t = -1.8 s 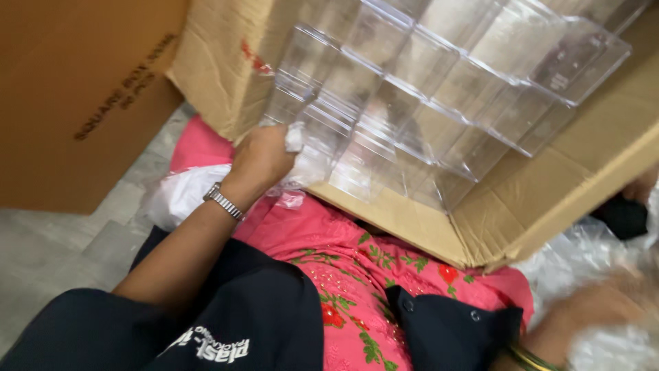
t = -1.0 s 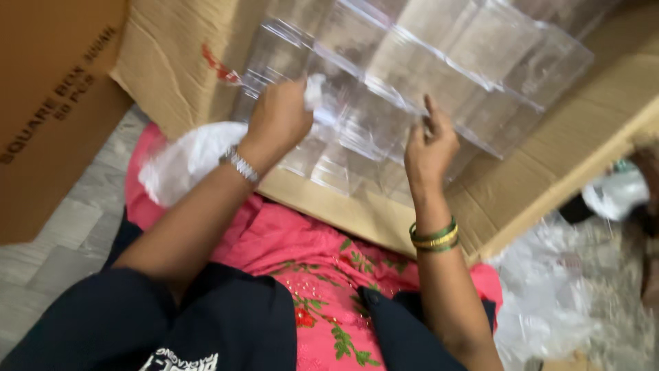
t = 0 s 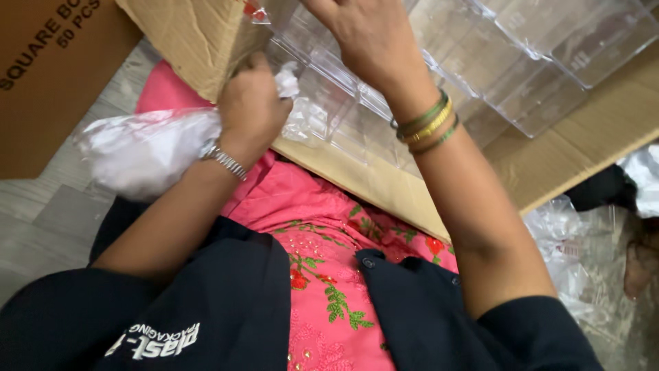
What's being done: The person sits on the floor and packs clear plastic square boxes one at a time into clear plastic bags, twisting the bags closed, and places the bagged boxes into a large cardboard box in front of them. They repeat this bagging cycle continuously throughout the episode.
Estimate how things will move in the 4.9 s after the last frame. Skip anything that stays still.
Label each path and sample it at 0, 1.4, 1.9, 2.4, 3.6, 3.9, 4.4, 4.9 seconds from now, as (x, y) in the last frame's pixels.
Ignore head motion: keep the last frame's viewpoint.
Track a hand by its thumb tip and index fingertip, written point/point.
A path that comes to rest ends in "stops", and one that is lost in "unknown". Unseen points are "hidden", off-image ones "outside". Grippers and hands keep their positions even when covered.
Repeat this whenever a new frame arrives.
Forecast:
bunch of clear plastic bags: (154, 149) (311, 180) (330, 193) (300, 191) (216, 156) (233, 155) (226, 170) (272, 168)
clear plastic bag: hidden hidden (373, 171) (351, 189) (307, 134) (317, 137) (362, 223) (543, 236)
left hand: (284, 97)/(260, 63) (370, 129)/(388, 88) (376, 153)/(394, 123) (354, 187)/(347, 173) (337, 144)/(338, 134) (346, 144)/(343, 143) (343, 159)/(328, 166) (343, 174)/(353, 141)

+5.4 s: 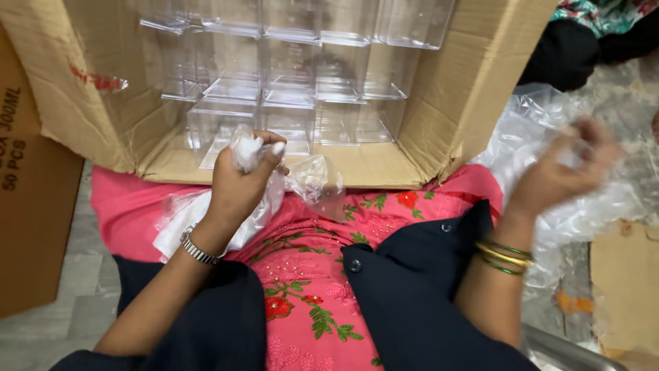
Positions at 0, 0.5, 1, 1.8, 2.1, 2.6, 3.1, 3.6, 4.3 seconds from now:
bunch of clear plastic bags: (232, 206) (209, 206) (201, 210) (221, 210) (214, 213) (203, 219) (192, 227) (174, 228) (229, 184)
clear plastic square box: (345, 124) (339, 124) (299, 80) (288, 157) (297, 170) (288, 175) (290, 173) (274, 155) hidden
left hand: (280, 150)/(282, 145) (256, 158)/(255, 148) (249, 150)/(253, 145) (251, 142)/(269, 104) (256, 150)/(273, 117) (279, 158)/(286, 119) (292, 180)/(285, 133) (263, 165)/(238, 116) (217, 134)/(230, 84)
right hand: (558, 134)/(580, 129) (350, 128)/(354, 121) (313, 80)/(315, 65) (295, 205)/(314, 143) (298, 204)/(339, 117) (305, 217)/(326, 115) (303, 228)/(320, 124) (296, 186)/(318, 109) (292, 148)/(298, 145)

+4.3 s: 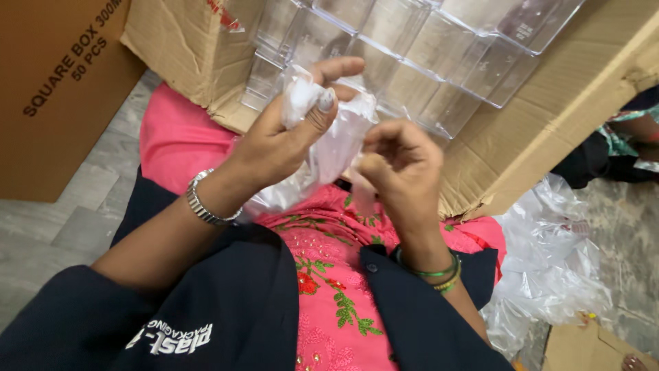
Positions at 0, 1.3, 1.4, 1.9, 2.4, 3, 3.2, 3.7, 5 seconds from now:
bunch of clear plastic bags: (314, 149) (288, 184) (288, 183) (268, 179) (246, 142) (231, 162) (251, 165) (262, 168) (292, 157)
clear plastic bag: hidden (335, 171) (337, 170) (363, 175) (333, 133) (331, 147) (358, 149) (398, 235) hidden
left hand: (333, 102)/(351, 66) (323, 141)/(319, 141) (322, 144)/(320, 141) (291, 157)/(298, 144) (289, 136)/(301, 124) (331, 155)/(336, 142) (357, 163)/(356, 158) (384, 164)/(360, 169) (373, 151)/(374, 138)
right hand: (372, 140)/(375, 140) (381, 157)/(366, 163) (384, 154)/(362, 159) (448, 141)/(420, 150) (404, 139)/(411, 127) (391, 153)/(392, 132) (410, 164)/(415, 136) (393, 209)/(380, 189) (383, 170)/(390, 150)

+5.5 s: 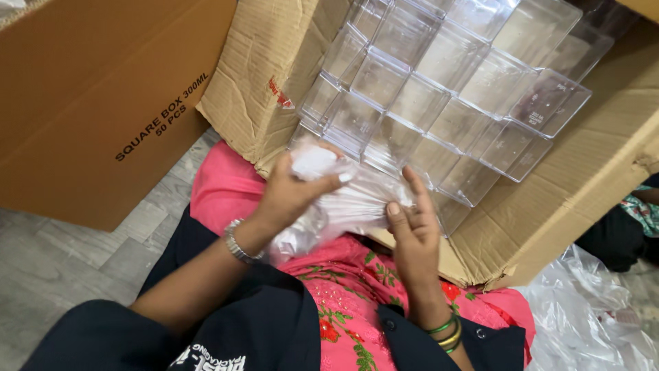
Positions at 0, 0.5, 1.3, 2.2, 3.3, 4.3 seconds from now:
bunch of clear plastic bags: (309, 206) (272, 234) (286, 223) (261, 227) (287, 228) (252, 218)
clear plastic bag: (360, 198) (308, 237) (327, 216) (308, 238) (418, 265) (578, 344)
left hand: (344, 182)/(336, 163) (281, 202)/(280, 188) (292, 187)/(286, 185) (270, 169)/(271, 182) (366, 187)/(365, 191) (334, 190)/(332, 180)
right hand: (385, 205)/(399, 170) (354, 227)/(351, 229) (363, 217)/(357, 219) (345, 230)/(340, 239) (395, 246)/(378, 232) (573, 339)/(589, 360)

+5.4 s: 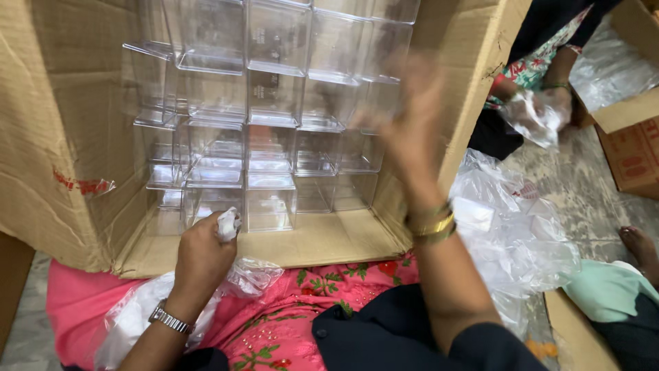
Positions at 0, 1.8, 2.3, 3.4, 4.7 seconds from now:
bunch of clear plastic bags: (170, 304) hidden (184, 246) outside (206, 313)
clear plastic square box: (386, 52) (356, 140) (353, 172) (281, 149) hidden
right hand: (353, 117)/(395, 68) (355, 148)/(366, 130) (357, 191)/(390, 152) (256, 151)/(276, 111) (277, 255)/(283, 240)

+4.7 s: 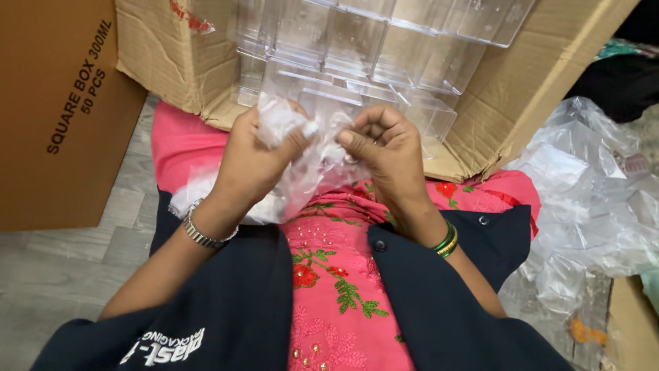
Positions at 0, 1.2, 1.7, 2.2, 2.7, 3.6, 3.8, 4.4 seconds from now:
bunch of clear plastic bags: (273, 165) (287, 188) (265, 159) (272, 163) (262, 173) (317, 137) (324, 142) (313, 137)
clear plastic bag: (321, 149) (341, 170) (336, 136) (344, 128) (415, 245) (594, 244) (602, 217) (602, 217)
left hand: (311, 133)/(304, 117) (314, 177)/(314, 166) (273, 126)/(272, 125) (302, 107)/(297, 123) (353, 142)/(345, 142) (336, 85)/(342, 63) (325, 76)/(350, 63) (325, 110)/(326, 53)
right hand: (343, 132)/(351, 121) (383, 141)/(371, 159) (391, 133)/(401, 123) (365, 119)/(367, 97) (397, 207)/(395, 192) (566, 214)/(579, 234) (564, 204)/(574, 218) (367, 92)/(382, 41)

